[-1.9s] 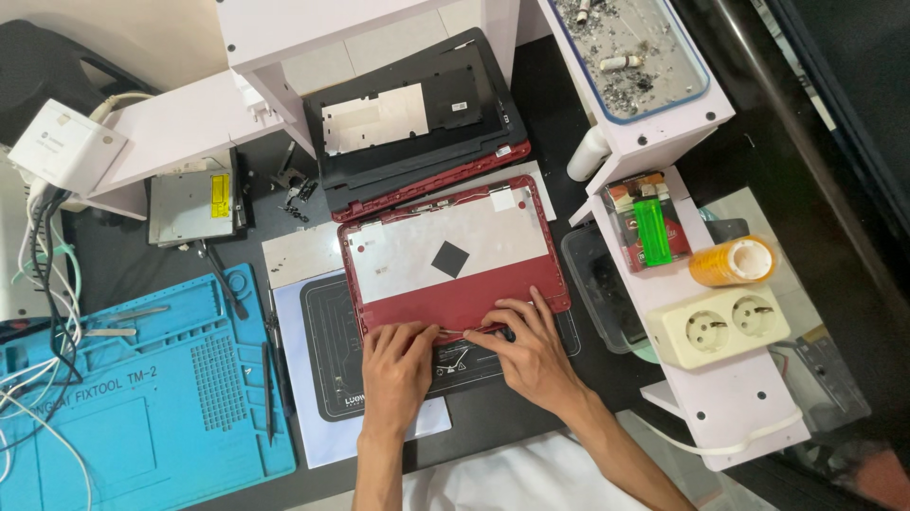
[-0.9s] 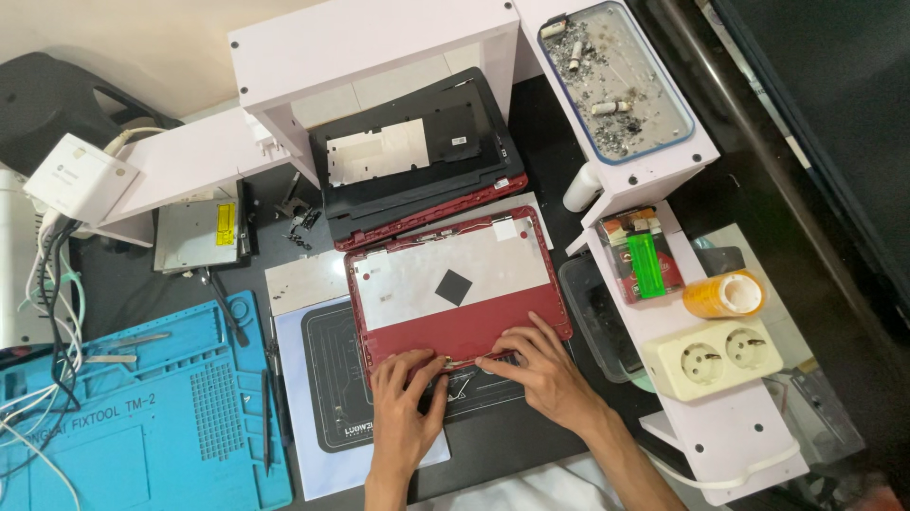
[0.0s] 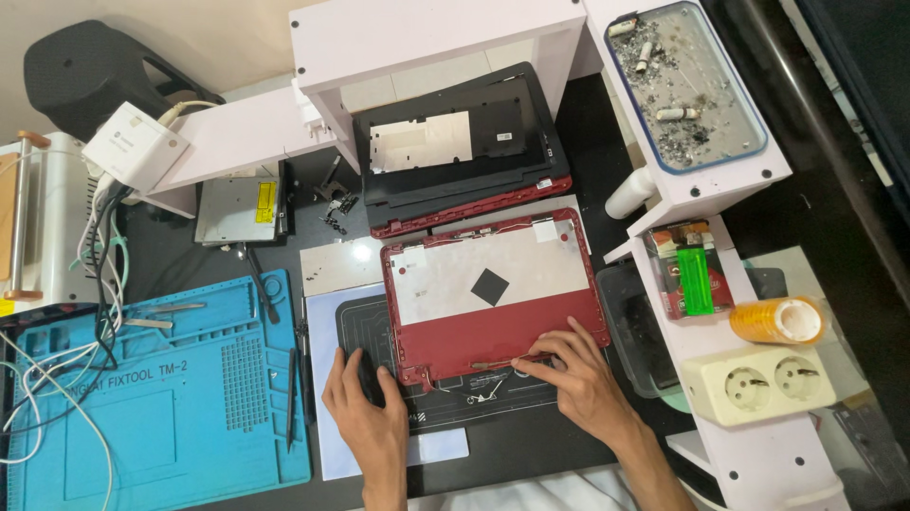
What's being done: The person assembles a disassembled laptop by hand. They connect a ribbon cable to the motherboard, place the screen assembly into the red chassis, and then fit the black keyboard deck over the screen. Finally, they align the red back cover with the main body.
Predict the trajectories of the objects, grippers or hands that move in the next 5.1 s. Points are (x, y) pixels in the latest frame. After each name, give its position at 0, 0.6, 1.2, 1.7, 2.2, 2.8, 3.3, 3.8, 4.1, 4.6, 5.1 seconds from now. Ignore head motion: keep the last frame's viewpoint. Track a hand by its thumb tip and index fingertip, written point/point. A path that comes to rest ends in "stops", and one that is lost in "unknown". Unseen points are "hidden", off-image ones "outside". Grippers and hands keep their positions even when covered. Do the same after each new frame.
black LCD screen panel: (456, 150) (456, 150) (456, 150) (456, 150) (459, 146) (462, 148) (461, 167) (457, 174) (459, 188) (470, 282) (487, 293)
black keyboard with silver foil backing: (446, 136) (446, 136) (446, 136) (446, 136) (449, 135) (452, 138) (453, 155) (446, 161) (455, 177) (461, 272) (483, 278)
left hand: (383, 372)/(357, 353) (388, 366)/(367, 352) (406, 335)/(390, 318) (392, 314)/(381, 303) (393, 213)/(369, 191) (382, 192)/(369, 184) (382, 200)/(368, 196) (367, 211)/(356, 199) (370, 225)/(361, 210) (386, 334)/(375, 317) (406, 332)/(396, 316)
right hand: (558, 368)/(516, 362) (541, 370)/(518, 359) (536, 370)/(521, 356) (543, 260)/(539, 240) (561, 170)/(572, 140) (550, 166)/(562, 143) (557, 169)/(566, 162) (558, 168)/(565, 164) (555, 182)/(567, 156) (560, 285)/(573, 243) (575, 301)/(589, 264)

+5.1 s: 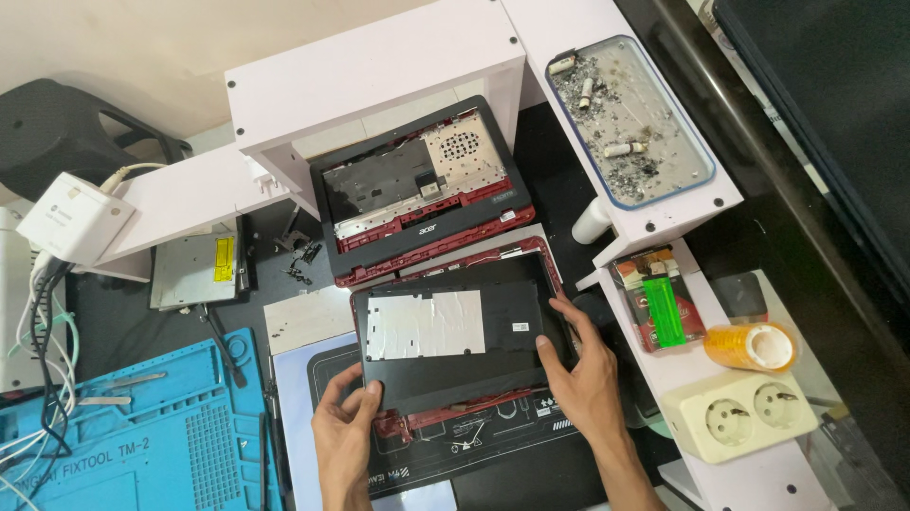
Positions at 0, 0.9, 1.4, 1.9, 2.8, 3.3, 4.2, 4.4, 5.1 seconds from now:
left hand: (377, 386)/(367, 368) (383, 381)/(366, 370) (373, 382)/(366, 374) (371, 379)/(369, 373) (375, 376)/(367, 367) (382, 375)/(367, 357) (392, 381)/(370, 366) (391, 385)/(371, 373) (397, 377)/(378, 362)
right hand: (544, 340)/(555, 301) (570, 363)/(587, 311) (572, 366)/(587, 312) (572, 365)/(587, 313) (570, 364)/(585, 314) (571, 365)/(581, 313) (573, 366)/(592, 309) stops

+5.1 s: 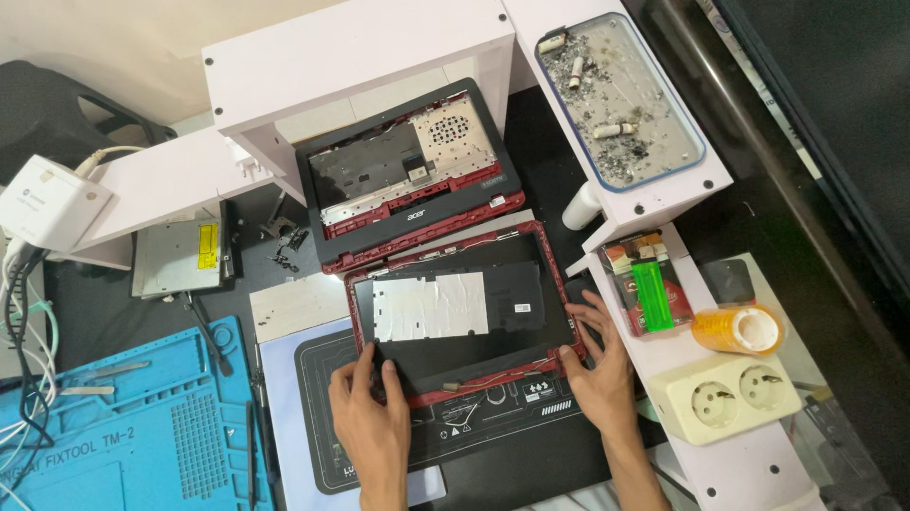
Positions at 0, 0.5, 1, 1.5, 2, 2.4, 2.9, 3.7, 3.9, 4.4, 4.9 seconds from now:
black keyboard with silver foil backing: (456, 302) (457, 304) (456, 305) (457, 301) (458, 304) (457, 307) (452, 309) (396, 312) (292, 320) (271, 363) (277, 358)
left hand: (387, 364)/(368, 349) (384, 362)/(364, 337) (387, 398)/(364, 350) (388, 386)/(362, 336) (440, 333)/(399, 296) (435, 333)/(386, 297) (412, 326)/(361, 299) (311, 344)/(313, 336) (250, 393)/(243, 388) (257, 438)/(236, 436) (269, 425)/(259, 423)
right hand: (562, 353)/(585, 294) (564, 354)/(583, 294) (563, 353)/(583, 294) (564, 350)/(581, 293) (562, 342)/(575, 295) (538, 336)/(559, 299) (527, 336)/(552, 294) (501, 308)/(510, 271) (511, 273)/(524, 237) (503, 189)/(521, 179) (509, 167)/(519, 172)

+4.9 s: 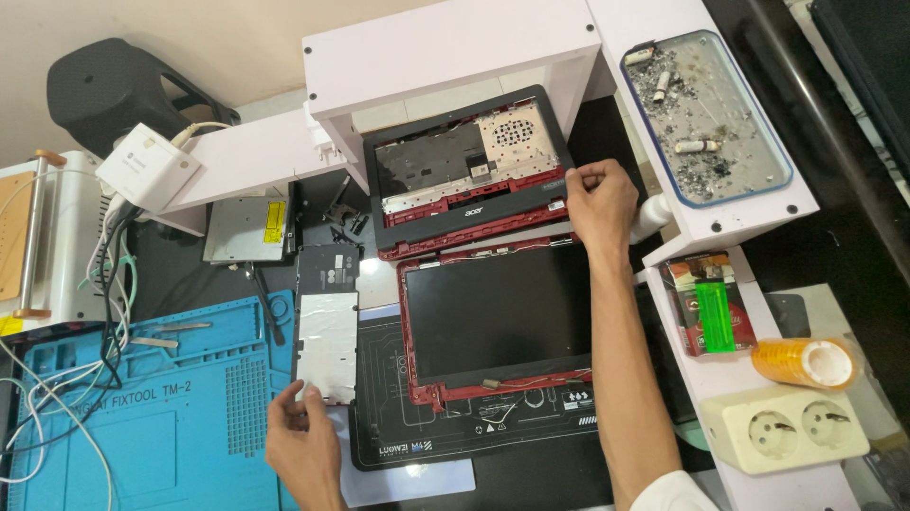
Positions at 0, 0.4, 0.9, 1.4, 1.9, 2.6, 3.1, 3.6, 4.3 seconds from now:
black Acer screen bezel: (468, 165) (470, 165) (471, 157) (476, 153) (479, 280) (513, 312) (514, 309) (506, 312) (503, 312)
left hand: (311, 390)/(301, 387) (337, 369)/(328, 358) (394, 225)/(375, 221) (383, 218)/(375, 215) (360, 349)/(356, 341) (410, 371)/(396, 361) (420, 365)/(397, 352) (402, 364)/(390, 355) (404, 359)/(389, 346)
right hand: (573, 170)/(582, 176) (579, 172)/(584, 173) (578, 162)/(581, 155) (588, 166)/(579, 158) (589, 330)/(579, 310) (605, 363)/(632, 330) (612, 354)/(634, 320) (632, 349)/(628, 321) (609, 364)/(626, 324)

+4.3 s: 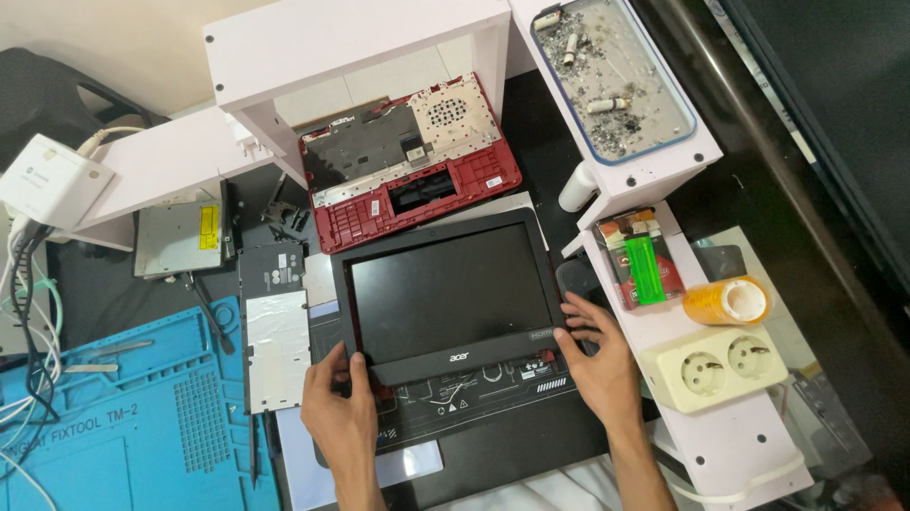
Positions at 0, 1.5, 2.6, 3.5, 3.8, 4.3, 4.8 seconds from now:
black LCD screen panel: (448, 298) (448, 298) (453, 289) (451, 288) (446, 290) (435, 309) (433, 320)
black Acer screen bezel: (448, 297) (451, 290) (453, 290) (450, 289) (446, 290) (435, 309) (433, 320)
left hand: (356, 357)/(341, 346) (356, 354)/(344, 345) (369, 348)/(349, 336) (372, 333)/(345, 321) (361, 327)/(338, 317) (329, 344)/(329, 341) (327, 356)/(332, 352)
right hand: (558, 333)/(570, 293) (568, 321)/(577, 289) (552, 297)/(565, 275) (555, 293)/(560, 275) (548, 297)/(559, 275) (543, 305)/(551, 285) (544, 313)/(544, 292)

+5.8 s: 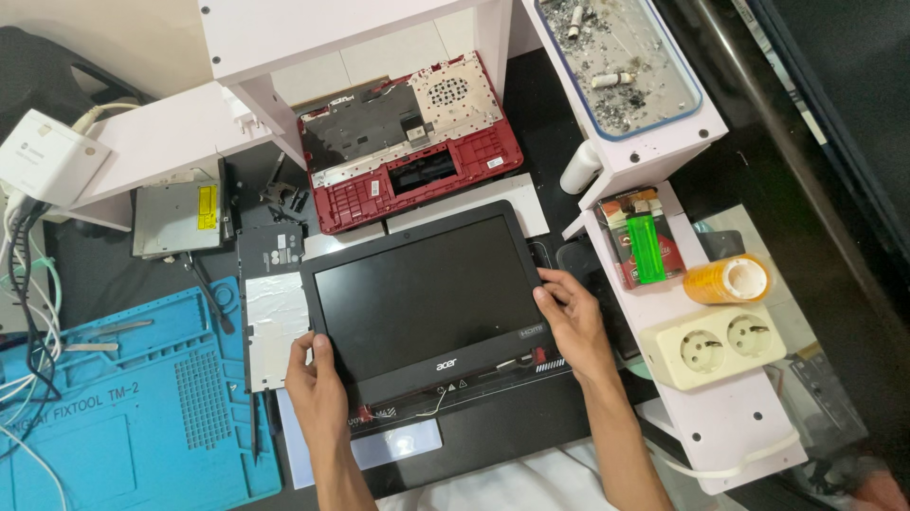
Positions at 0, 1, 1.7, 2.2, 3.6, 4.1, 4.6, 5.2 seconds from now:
black LCD screen panel: (425, 301) (423, 304) (435, 311) (439, 327) (430, 300) (426, 286) (405, 274) (425, 277)
black Acer screen bezel: (425, 301) (423, 304) (435, 311) (439, 327) (430, 300) (426, 286) (405, 274) (425, 277)
left hand: (320, 340)/(325, 337) (320, 343)/(324, 340) (330, 344)/(335, 337) (327, 353)/(344, 347) (278, 261)/(308, 271) (298, 313)/(332, 322) (280, 306)/(304, 339) (299, 302)/(325, 334)
right hand: (536, 291)/(533, 272) (519, 372)/(544, 307) (547, 340)/(549, 320) (557, 302)/(553, 295) (548, 204)/(533, 217) (547, 188)/(529, 196) (526, 267)/(509, 255) (522, 332)/(525, 302)

